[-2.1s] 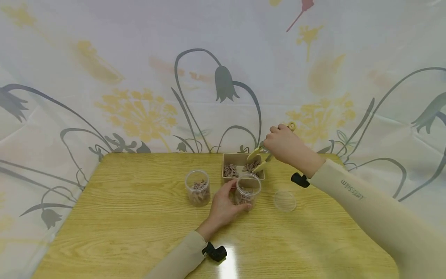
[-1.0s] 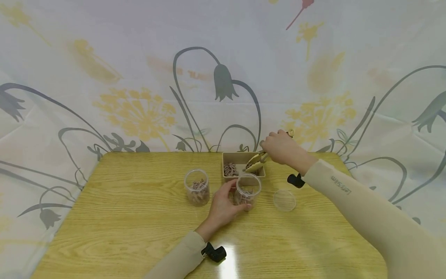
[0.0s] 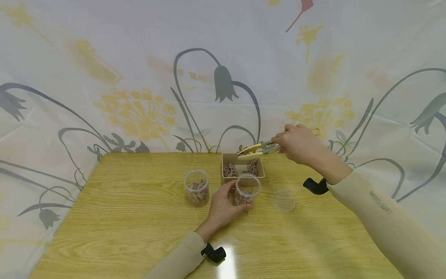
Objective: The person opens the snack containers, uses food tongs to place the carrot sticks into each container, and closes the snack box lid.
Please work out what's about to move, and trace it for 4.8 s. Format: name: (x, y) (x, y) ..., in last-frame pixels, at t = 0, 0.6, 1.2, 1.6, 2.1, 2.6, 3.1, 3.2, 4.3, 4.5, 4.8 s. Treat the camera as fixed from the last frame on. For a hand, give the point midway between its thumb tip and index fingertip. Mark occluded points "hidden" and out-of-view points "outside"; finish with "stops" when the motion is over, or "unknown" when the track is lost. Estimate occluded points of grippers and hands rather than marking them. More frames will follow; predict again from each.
yellow-tipped food tongs: (270, 146) (281, 160) (279, 171) (277, 171) (279, 168) (278, 158) (267, 158) (263, 160) (256, 162) (259, 159) (264, 155)
bunch of purple snack sticks: (243, 153) (249, 171) (250, 182) (249, 185) hidden hidden hidden hidden hidden hidden hidden
right hand: (277, 148) (288, 161) (285, 170) (284, 169) (286, 167) (285, 159) (271, 158) (267, 159) (262, 162) (265, 159) (271, 155)

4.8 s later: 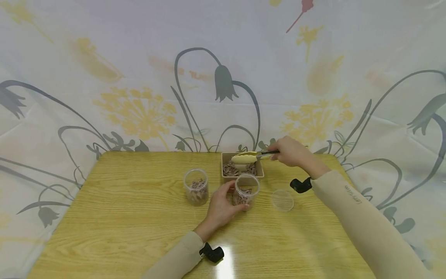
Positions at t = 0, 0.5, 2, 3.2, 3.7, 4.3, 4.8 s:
yellow-tipped food tongs: (263, 155) (277, 151) (284, 174) (271, 159) (256, 159) stops
right hand: (270, 155) (285, 152) (290, 174) (276, 158) (261, 158) (259, 162) (260, 163)

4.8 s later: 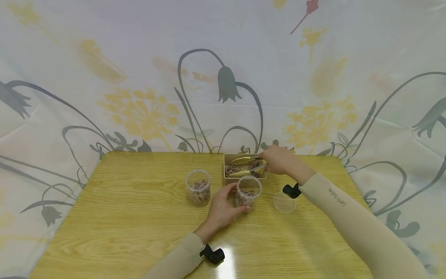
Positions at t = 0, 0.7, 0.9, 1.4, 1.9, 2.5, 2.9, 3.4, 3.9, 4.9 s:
yellow-tipped food tongs: (258, 164) (259, 165) (260, 166) (255, 160) (258, 159) (267, 151) (277, 151) (283, 174) (284, 178) (284, 165)
bunch of purple snack sticks: hidden hidden hidden hidden hidden (238, 151) (241, 149) (244, 172) (246, 177) hidden
right hand: (262, 165) (263, 166) (263, 167) (261, 160) (264, 159) (274, 153) (286, 153) (290, 175) (292, 178) (291, 167)

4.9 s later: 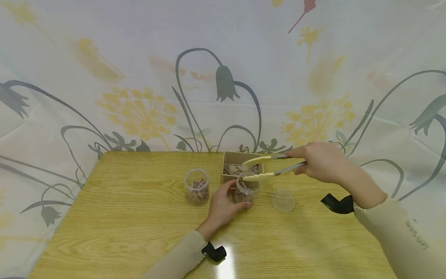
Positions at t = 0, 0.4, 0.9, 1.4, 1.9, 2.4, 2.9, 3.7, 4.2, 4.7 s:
yellow-tipped food tongs: (282, 164) (275, 156) (260, 161) (252, 162) (253, 162) (251, 161) (257, 155) (273, 153) (282, 174) (281, 175)
right hand: (289, 165) (282, 157) (264, 161) (258, 161) (257, 162) (258, 161) (261, 156) (283, 156) (291, 176) (289, 176)

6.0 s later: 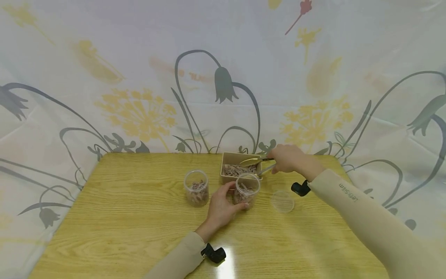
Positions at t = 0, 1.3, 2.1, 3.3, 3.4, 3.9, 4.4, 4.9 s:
yellow-tipped food tongs: (266, 164) (270, 156) (284, 160) (285, 173) (285, 169) (278, 161) (268, 160) (258, 163)
right hand: (270, 165) (277, 157) (294, 164) (294, 175) (294, 172) (287, 164) (274, 160) (262, 163)

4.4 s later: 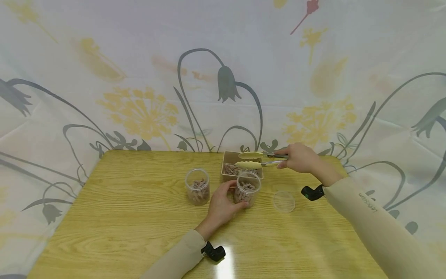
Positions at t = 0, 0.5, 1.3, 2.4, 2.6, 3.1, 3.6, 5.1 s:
yellow-tipped food tongs: (270, 160) (259, 162) (253, 160) (258, 160) (262, 156) (273, 150) (285, 167) (284, 158)
bunch of purple snack sticks: hidden hidden hidden hidden (237, 156) (241, 148) (246, 167) hidden
right hand: (276, 160) (264, 163) (260, 160) (266, 161) (269, 159) (281, 154) (295, 170) (293, 160)

